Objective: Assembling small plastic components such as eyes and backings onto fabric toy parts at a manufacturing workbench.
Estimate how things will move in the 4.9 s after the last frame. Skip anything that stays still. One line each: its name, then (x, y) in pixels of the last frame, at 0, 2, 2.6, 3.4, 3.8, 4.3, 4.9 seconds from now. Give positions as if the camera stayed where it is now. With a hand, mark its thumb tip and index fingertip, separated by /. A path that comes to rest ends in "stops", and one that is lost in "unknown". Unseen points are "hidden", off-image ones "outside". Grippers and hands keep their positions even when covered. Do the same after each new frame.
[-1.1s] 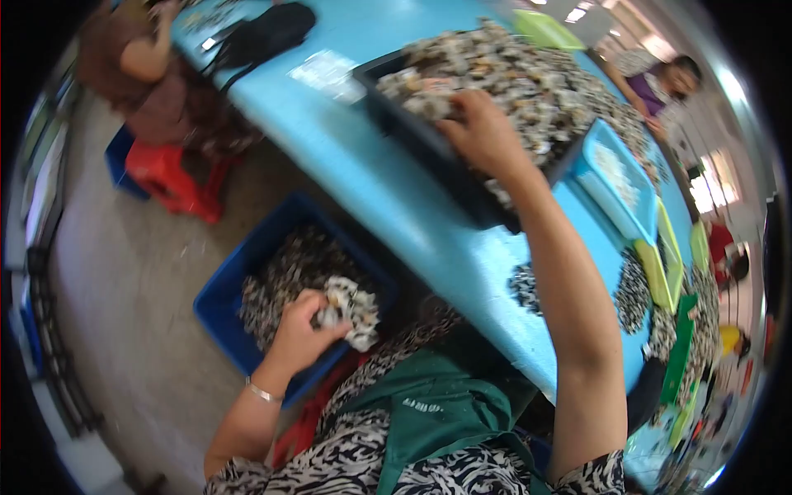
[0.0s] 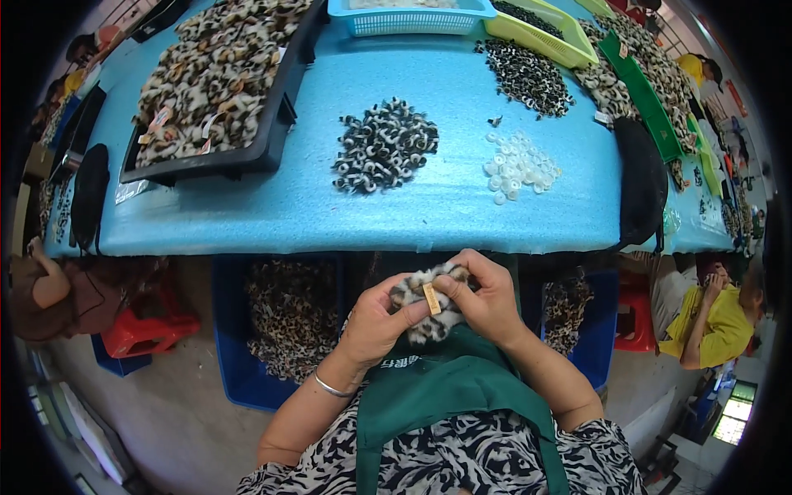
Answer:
leopard-print plush toy piece: (427, 303) (435, 302) (427, 292) (429, 298) (432, 305) (443, 315) (449, 304)
black plastic toy eye: hidden hidden (446, 155) (457, 263) hidden hidden hidden
left hand: (430, 304)/(431, 282) (414, 283)/(430, 277) (404, 272)/(422, 267) (410, 280)/(424, 274) (429, 288)/(437, 284) (441, 317)/(449, 302) (432, 312)/(446, 297)
right hand: (437, 282)/(445, 278) (452, 137)/(457, 137) (455, 161)/(455, 150) (465, 271)/(464, 257) (456, 310)/(450, 298) (462, 313)/(460, 293) (504, 252)/(503, 230)

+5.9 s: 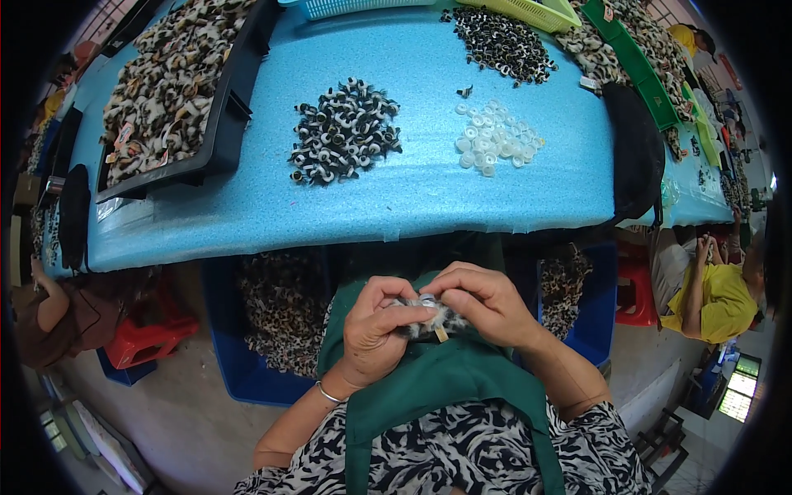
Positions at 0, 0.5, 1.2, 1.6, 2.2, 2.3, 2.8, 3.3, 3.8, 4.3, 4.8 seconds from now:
leopard-print plush toy piece: (431, 319) (435, 315) (435, 309) (433, 303) (440, 324) (435, 318) (432, 328) (418, 336) (396, 291) (407, 335) (411, 346)
black plastic toy eye: hidden hidden hidden hidden hidden (435, 320) (433, 323) (429, 340) (407, 282) (412, 316) (417, 350)
black plastic toy eye: (465, 92) (465, 92) (465, 92) (465, 92) (465, 92) (465, 92) (465, 92) (465, 92) (456, 100) (420, 321) (427, 334)
left hand: (418, 317)/(434, 312) (420, 320)/(424, 303) (422, 308)/(423, 301) (408, 303)/(414, 294) (431, 336)/(419, 327) (429, 331)/(419, 313) (419, 340)/(429, 313) (414, 355)/(397, 331) (392, 282)/(382, 273) (411, 342)/(404, 301) (408, 366)/(413, 324)
right hand: (441, 306)/(430, 292) (438, 308)/(435, 298) (441, 306)/(440, 292) (437, 301)/(431, 283) (446, 296)/(446, 297) (451, 297)/(448, 295) (438, 302)/(442, 297) (484, 143)/(483, 125) (464, 107)/(457, 90) (429, 328)/(426, 317) (436, 338)/(435, 334)

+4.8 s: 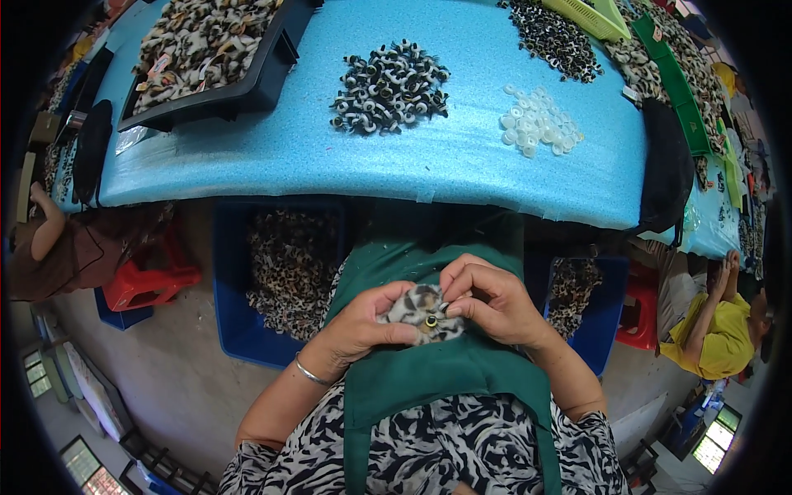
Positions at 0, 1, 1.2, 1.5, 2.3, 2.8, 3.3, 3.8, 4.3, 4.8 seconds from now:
leopard-print plush toy piece: (424, 316) (424, 296) (431, 289) (447, 297) (443, 304) (446, 282) (442, 309) (439, 306) (429, 281) (440, 268)
left hand: (420, 335)/(428, 295) (416, 288)/(418, 282) (422, 293)/(425, 283) (432, 298)/(442, 283) (428, 300)/(444, 286) (423, 280)/(437, 280) (423, 301)/(436, 294) (426, 308)/(438, 288) (406, 283)/(416, 270) (405, 272)/(428, 257)
right hand: (452, 311)/(451, 307) (437, 297)/(443, 283) (441, 291)/(447, 273) (459, 291)/(455, 281) (460, 296)/(461, 291) (466, 284)/(463, 265) (459, 296)/(460, 291) (457, 297)/(458, 288) (449, 289)/(446, 272) (485, 113)/(482, 102)

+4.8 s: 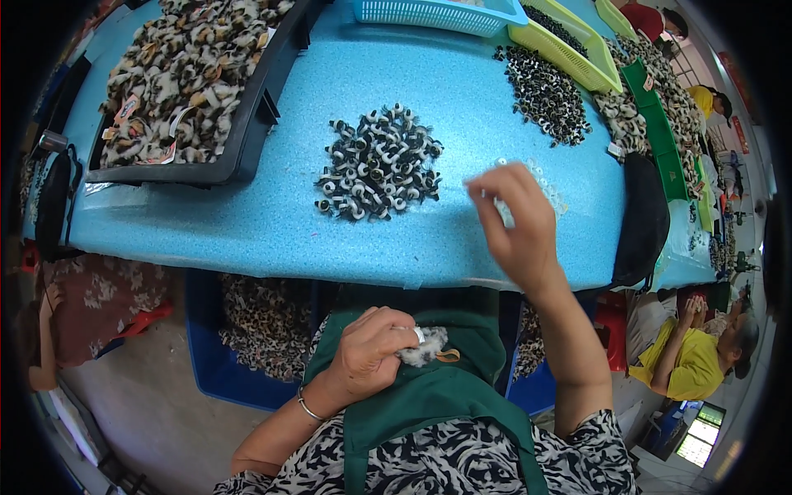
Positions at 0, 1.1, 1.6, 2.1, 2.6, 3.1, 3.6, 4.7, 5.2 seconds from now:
leopard-print plush toy piece: (424, 345) (418, 366) (424, 376) (425, 355) (431, 342) (411, 340) (405, 355) (406, 362) (408, 362)
black plastic toy eye: hidden hidden hidden hidden hidden hidden (415, 352) (403, 369) (408, 376)
translucent plastic washer: hidden (414, 343) (417, 362) hidden hidden hidden hidden hidden hidden
left hand: (390, 347)/(414, 338) (393, 363)/(415, 364) (397, 365)/(413, 367) (405, 361)/(413, 352) (405, 349)/(415, 340) (392, 342)/(396, 334) (423, 380)/(405, 338) (383, 370)/(401, 349) (387, 374)/(405, 357)
right hand: (476, 197)/(475, 187) (425, 344)/(416, 332) (426, 392)/(419, 352) (433, 350)/(427, 335) (426, 343)/(424, 328) (424, 339)/(422, 328) (405, 335)/(406, 327) (431, 374)/(445, 357) (422, 369)/(433, 352)

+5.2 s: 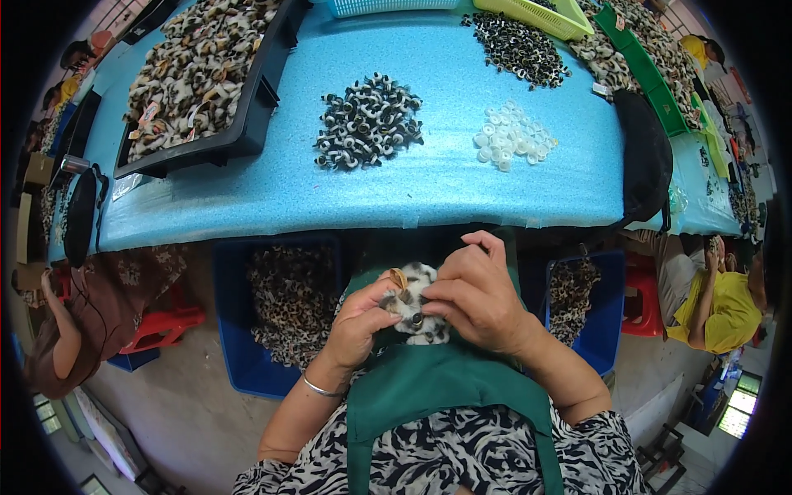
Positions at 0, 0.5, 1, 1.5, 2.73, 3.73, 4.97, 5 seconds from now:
leopard-print plush toy piece: (416, 304) (418, 297) (404, 292) (405, 278) (439, 298) (428, 291) (439, 308) (440, 307)
left hand: (396, 320)/(414, 303) (428, 316)/(415, 290) (403, 293)/(403, 273) (394, 265)/(401, 256) (437, 314)/(438, 288) (426, 304)/(442, 288) (432, 317)/(438, 293) (432, 315)/(438, 292)
right hand: (430, 310)/(436, 287) (443, 266)/(434, 274) (442, 192)/(448, 185) (438, 147)/(439, 137) (454, 294)/(458, 280) (446, 258)/(445, 249) (442, 314)/(439, 292) (442, 311)/(437, 292)

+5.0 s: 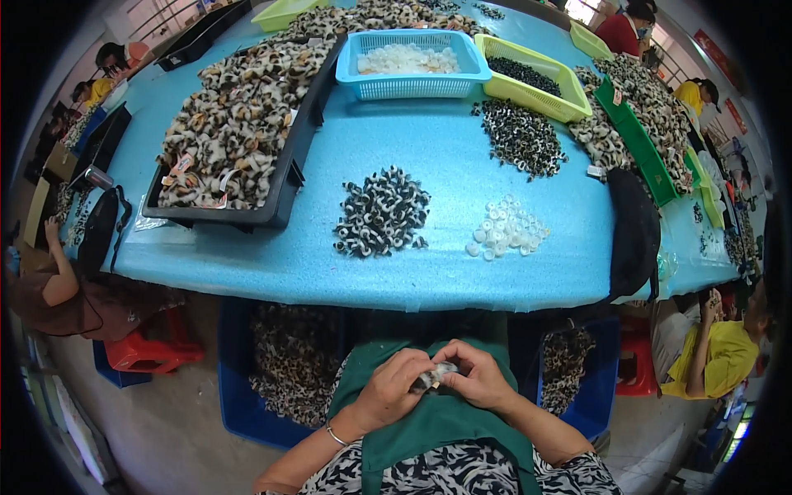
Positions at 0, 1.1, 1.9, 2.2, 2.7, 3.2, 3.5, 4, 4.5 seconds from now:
leopard-print plush toy piece: (434, 376) (433, 362) (417, 377) (386, 392) (292, 353) (281, 351) (283, 356) (268, 378) hidden
bunch of leopard-print plush pieces: hidden hidden hidden hidden hidden (254, 147) (356, 60) (443, 114) (426, 107)
left hand: (427, 383)/(434, 363) (420, 372)/(428, 358) (410, 373)/(413, 363) (364, 402)/(383, 393) (272, 347)/(279, 336) (267, 352)/(271, 344) (273, 355)/(273, 355) (294, 373)/(278, 373) (289, 354)/(279, 344)
right hand: (436, 379)/(433, 362) (455, 343)/(444, 330) (432, 370)/(434, 364) (412, 376)/(418, 372) (268, 156)/(256, 145) (267, 155)/(254, 137) (347, 69)/(348, 47) (431, 120)/(441, 105) (428, 102)/(415, 90)

